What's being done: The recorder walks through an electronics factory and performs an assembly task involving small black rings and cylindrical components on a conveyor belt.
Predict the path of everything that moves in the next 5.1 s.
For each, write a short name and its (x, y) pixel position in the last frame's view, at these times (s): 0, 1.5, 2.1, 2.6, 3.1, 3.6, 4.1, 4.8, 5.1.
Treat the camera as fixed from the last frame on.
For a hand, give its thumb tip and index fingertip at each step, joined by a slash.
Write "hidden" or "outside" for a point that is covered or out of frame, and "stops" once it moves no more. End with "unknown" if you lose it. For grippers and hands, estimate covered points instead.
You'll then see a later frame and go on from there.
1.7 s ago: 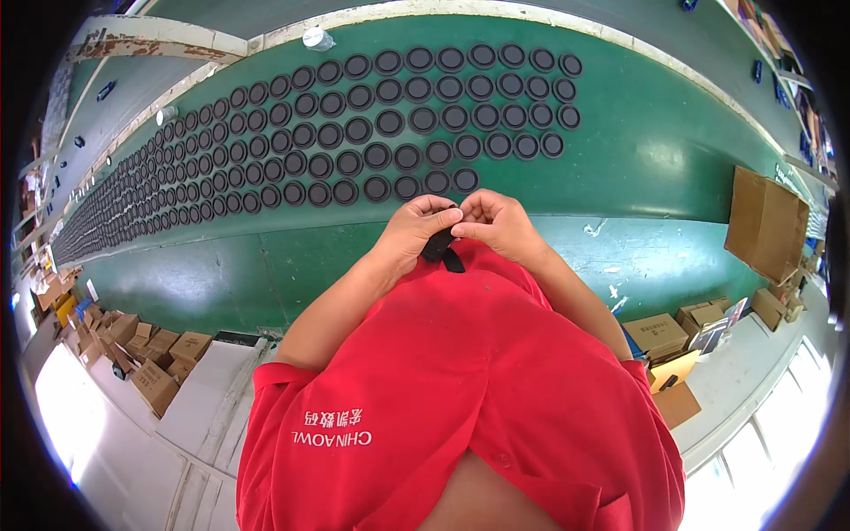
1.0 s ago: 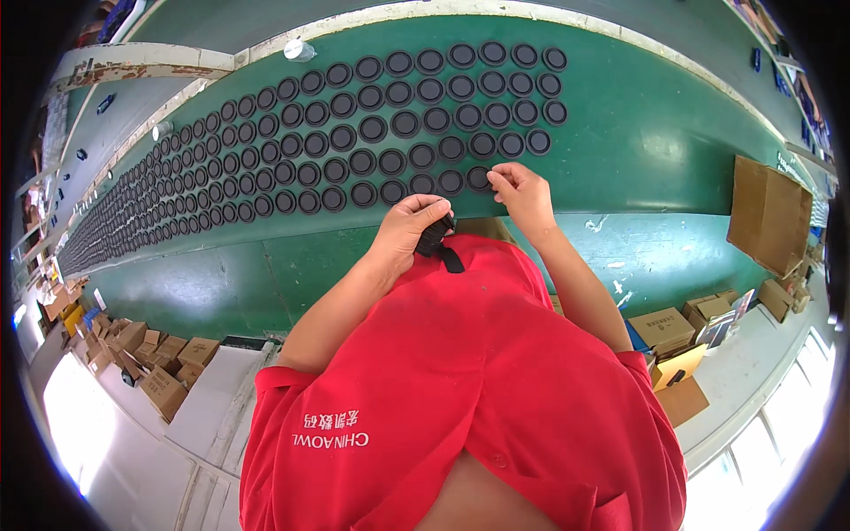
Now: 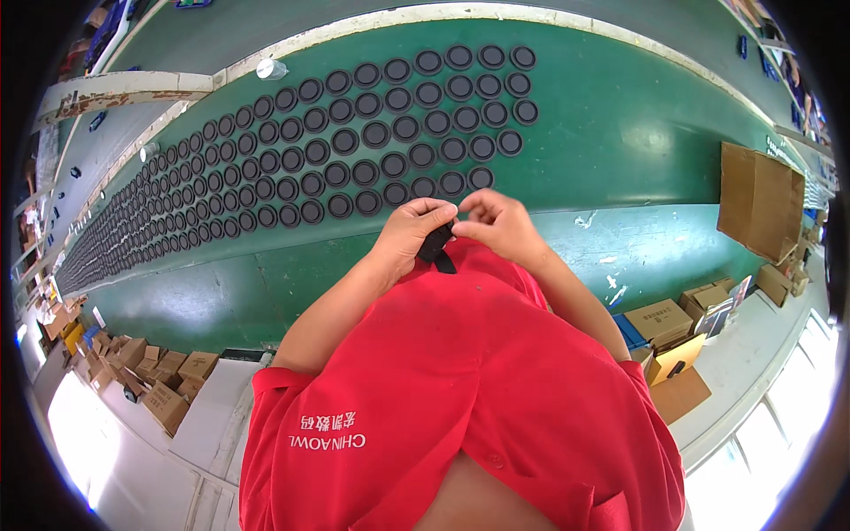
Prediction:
stack of black discs: (434, 240) (472, 217) (490, 231) (473, 235) (458, 212) (531, 152) (571, 155) (529, 131) (536, 140)
left hand: (451, 206)/(450, 208) (476, 182)/(480, 191) (510, 198)/(508, 197) (483, 205)/(486, 204) (464, 178)/(472, 186) (512, 119)/(533, 130) (584, 142)/(575, 132) (534, 114)/(523, 109) (537, 121)/(529, 117)
right hand: (457, 228)/(465, 215) (542, 147)/(539, 147) (511, 217)/(512, 209) (545, 186)/(543, 189) (505, 209)/(523, 181) (530, 175)/(543, 129) (592, 155)/(585, 139) (553, 74)/(549, 70) (552, 73)/(553, 67)

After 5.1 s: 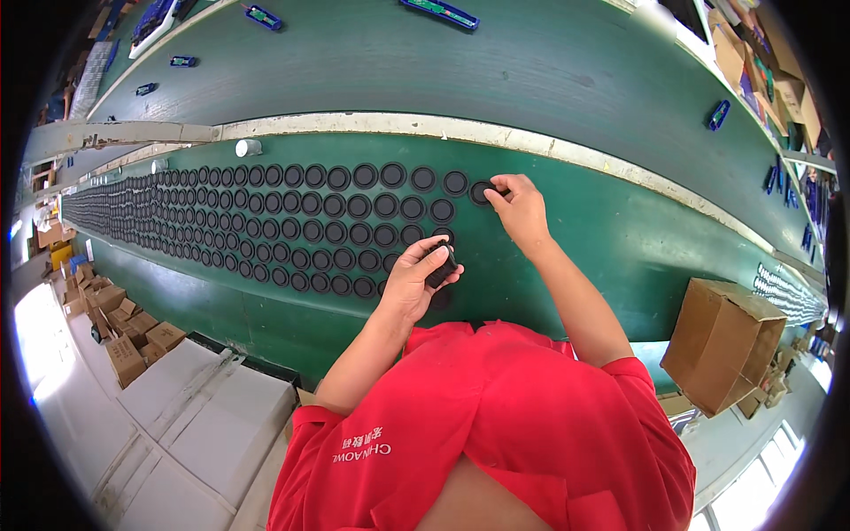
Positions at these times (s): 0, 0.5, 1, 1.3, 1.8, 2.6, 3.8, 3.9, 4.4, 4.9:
stack of black discs: (440, 264) (466, 259) (458, 257) (451, 262) (468, 261) (482, 256) (510, 247) (513, 243) (528, 258) (534, 260)
black round disc: hidden hidden (522, 207) (506, 196) stops
left hand: (443, 248)/(444, 239) (475, 244)/(475, 232) (461, 238)/(463, 230) (454, 242)/(456, 235) (475, 244)/(475, 236) (489, 237)/(487, 231) (519, 227)/(513, 221) (524, 222)/(514, 214) (538, 238)/(535, 234) (548, 247)/(542, 239)
right hand: (490, 192)/(497, 184) (484, 250)/(485, 248) (532, 204)/(530, 204) (517, 192)/(517, 192) (489, 249)/(492, 243) (530, 219)/(535, 215) (563, 213)/(560, 216) (560, 206)/(558, 207) (544, 250)/(544, 245) (553, 256)/(551, 254)

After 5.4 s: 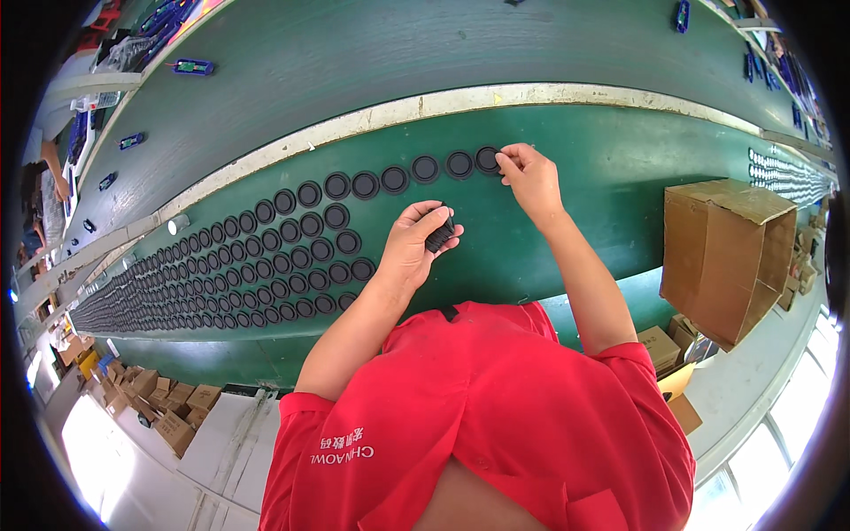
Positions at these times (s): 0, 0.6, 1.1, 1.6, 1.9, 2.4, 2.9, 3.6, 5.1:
stack of black discs: (438, 232) (445, 240) (440, 253) (367, 281) (336, 279) (343, 285) (353, 278) (403, 272) (376, 276)
black round disc: hidden hidden hidden hidden (368, 239) (363, 214) stops
left hand: (441, 208)/(439, 205) (447, 212)/(449, 211) (444, 232)/(444, 222) (372, 270)/(373, 255) (335, 266)/(335, 258) (341, 265)/(342, 263) (353, 264)/(352, 256) (404, 262)/(413, 243) (379, 262)/(382, 251)
right hand: (501, 159)/(504, 158) (527, 159)/(527, 155) (452, 249)/(457, 237) (382, 270)/(382, 269) (377, 232)/(378, 234) (358, 281)/(358, 260) (406, 203)/(414, 191) (417, 269)/(420, 256) (439, 195)/(441, 192)

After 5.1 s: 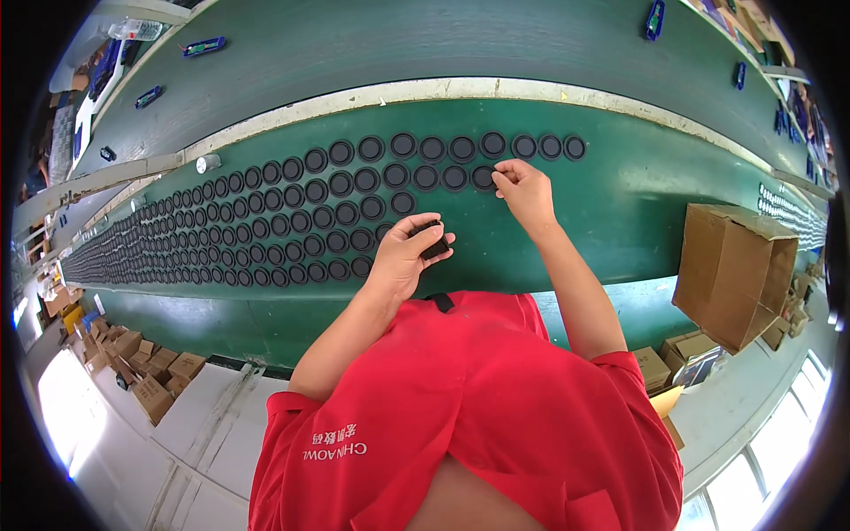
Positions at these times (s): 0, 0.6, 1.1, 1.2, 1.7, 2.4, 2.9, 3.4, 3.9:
stack of black discs: (429, 240) (453, 235) (459, 236) (461, 235) (473, 230) (497, 234) (498, 233) (469, 250) (386, 259)
black round disc: hidden hidden hidden hidden (532, 191) (540, 174) stops
left hand: (436, 225)/(437, 217) (460, 221)/(461, 213) (468, 218)/(466, 214) (470, 218)/(468, 213) (483, 215)/(482, 210) (505, 218)/(502, 213) (505, 213)/(502, 210) (479, 234)/(475, 226) (405, 247)/(399, 246)
right hand: (496, 174)/(497, 172) (471, 233)/(472, 228) (522, 180)/(530, 172) (512, 199)/(520, 189) (541, 192)/(538, 195) (519, 231)/(518, 229) (568, 178)/(567, 180) (489, 245)/(486, 243) (437, 241)/(437, 234)

